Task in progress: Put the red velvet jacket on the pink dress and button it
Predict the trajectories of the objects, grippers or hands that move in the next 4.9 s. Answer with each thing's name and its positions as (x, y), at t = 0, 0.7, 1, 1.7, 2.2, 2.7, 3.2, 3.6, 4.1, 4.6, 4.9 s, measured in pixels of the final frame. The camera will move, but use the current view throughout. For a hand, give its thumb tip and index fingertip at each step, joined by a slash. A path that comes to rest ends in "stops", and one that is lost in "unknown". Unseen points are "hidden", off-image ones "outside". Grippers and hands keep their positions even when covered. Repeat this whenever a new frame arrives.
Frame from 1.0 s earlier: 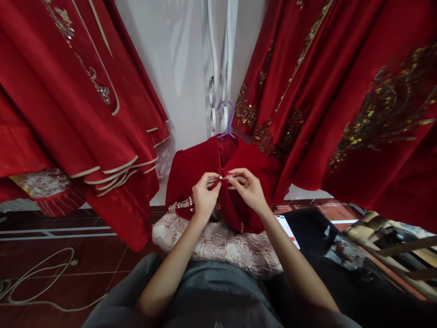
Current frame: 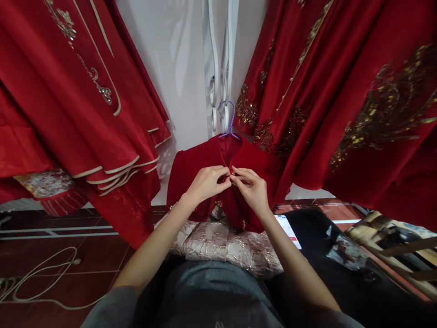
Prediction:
left hand: (229, 179)/(231, 181) (225, 179)/(232, 187) (227, 195)/(231, 197) (212, 193)/(215, 202) (214, 196)/(213, 194) (204, 192)/(200, 187) (203, 191)/(205, 186) (203, 190)/(204, 186) (191, 198)/(193, 196) (200, 217)/(202, 210) (202, 214)/(205, 210)
right hand: (234, 178)/(232, 168) (241, 188)/(242, 160) (238, 198)/(231, 182) (210, 204)/(213, 193) (213, 198)/(215, 192) (214, 192)/(212, 188) (211, 186)/(208, 184) (209, 187)/(205, 184) (218, 199)/(215, 198) (212, 217)/(210, 212) (212, 213)/(210, 210)

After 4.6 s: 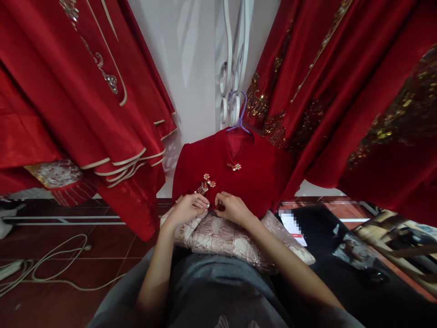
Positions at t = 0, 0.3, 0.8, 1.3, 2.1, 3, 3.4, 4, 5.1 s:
left hand: (206, 211)/(209, 205) (208, 209)/(212, 205) (208, 206)/(211, 204) (210, 206)/(212, 202) (207, 203)/(206, 200) (210, 206)/(209, 204) (210, 207)/(210, 206) (213, 201)/(210, 201) (227, 176)/(227, 177)
right hand: (218, 212)/(216, 206) (219, 208)/(216, 205) (216, 205)/(213, 204) (215, 203)/(213, 201) (221, 206)/(218, 199) (219, 207)/(218, 204) (215, 206)/(217, 205) (222, 212)/(221, 212) (240, 222)/(239, 220)

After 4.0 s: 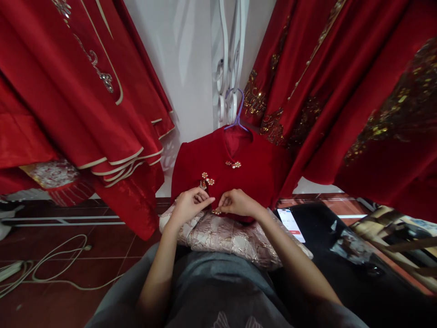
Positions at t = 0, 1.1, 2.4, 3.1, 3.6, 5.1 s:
red velvet jacket: (229, 172) (231, 174) (233, 175) (256, 172) (254, 175) (273, 210)
pink brocade dress: (227, 237) (227, 237) (227, 237) (227, 237) (227, 237) (234, 221)
purple wire hanger: (237, 122) (237, 122) (237, 122) (237, 122) (237, 122) (239, 131)
left hand: (212, 199)/(209, 199) (226, 174)/(225, 175) (232, 158)/(229, 158) (184, 141)/(185, 141) (180, 169)/(182, 164) (245, 180)/(242, 180)
right hand: (221, 210)/(220, 209) (239, 219)/(238, 218) (242, 154)/(239, 153) (269, 140)/(279, 145) (278, 167)/(284, 166) (283, 164)/(274, 161)

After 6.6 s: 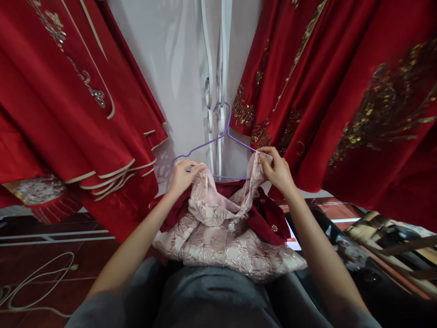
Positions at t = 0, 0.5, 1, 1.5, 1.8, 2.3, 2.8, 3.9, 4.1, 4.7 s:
red velvet jacket: (263, 219) (263, 219) (263, 219) (263, 219) (234, 192) (221, 176) (226, 169) (227, 166) (223, 179) (222, 182)
pink brocade dress: (224, 231) (220, 228) (221, 227) (220, 226) (221, 225) (217, 250) stops
purple wire hanger: (225, 146) (226, 146) (226, 147) (224, 145) (226, 145) (225, 133) stops
left hand: (203, 166)/(201, 169) (165, 165)/(167, 168) (186, 151)/(188, 153) (185, 185)/(184, 184) (177, 146)/(177, 147) (191, 152)/(191, 153) (187, 157)/(188, 155) (187, 162)/(189, 161) (218, 179)/(222, 178) (219, 190)/(213, 183)
right hand: (262, 157)/(259, 152) (263, 155)/(260, 151) (260, 158)/(258, 153) (259, 158)/(256, 154) (260, 157)/(258, 154) (245, 152)/(246, 162) (254, 156)/(253, 152) (258, 164)/(256, 160) (229, 179)/(228, 173) (234, 188)/(237, 172)

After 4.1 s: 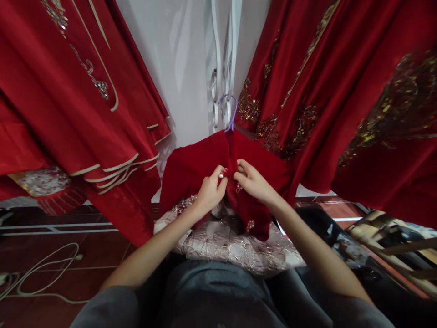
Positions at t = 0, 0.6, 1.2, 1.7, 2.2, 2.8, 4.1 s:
left hand: (223, 175)/(226, 174) (223, 186)/(217, 179) (224, 184)/(221, 181) (228, 184)/(226, 181) (228, 186)/(229, 182) (224, 183)/(224, 179) (206, 191)/(211, 195)
right hand: (234, 175)/(233, 169) (240, 185)/(242, 169) (231, 182)/(229, 178) (233, 180)/(230, 174) (231, 183)/(232, 176) (236, 196)/(235, 173) (226, 192)/(236, 189)

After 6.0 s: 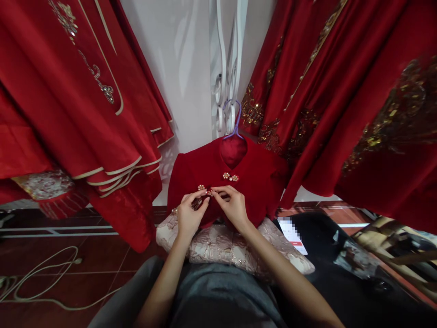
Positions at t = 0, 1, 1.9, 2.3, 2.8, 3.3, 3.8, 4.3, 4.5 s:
red velvet jacket: (227, 181) (228, 188) (227, 195) (228, 198) (228, 198) (229, 198) (229, 202) (227, 196) (228, 196)
left hand: (207, 199)/(206, 192) (195, 213)/(195, 212) (202, 230)/(203, 229) (202, 234)/(205, 230) (206, 234)/(207, 229) (206, 236)/(207, 229) (174, 226)/(174, 219) (208, 238)/(209, 234) (208, 237)/(209, 237)
right hand: (214, 193)/(211, 191) (235, 201)/(228, 201) (221, 237)/(226, 219) (207, 238)/(209, 230) (210, 236)/(212, 228) (212, 233)/(211, 228) (237, 218)/(233, 215) (217, 235)/(218, 230) (214, 239)/(217, 233)

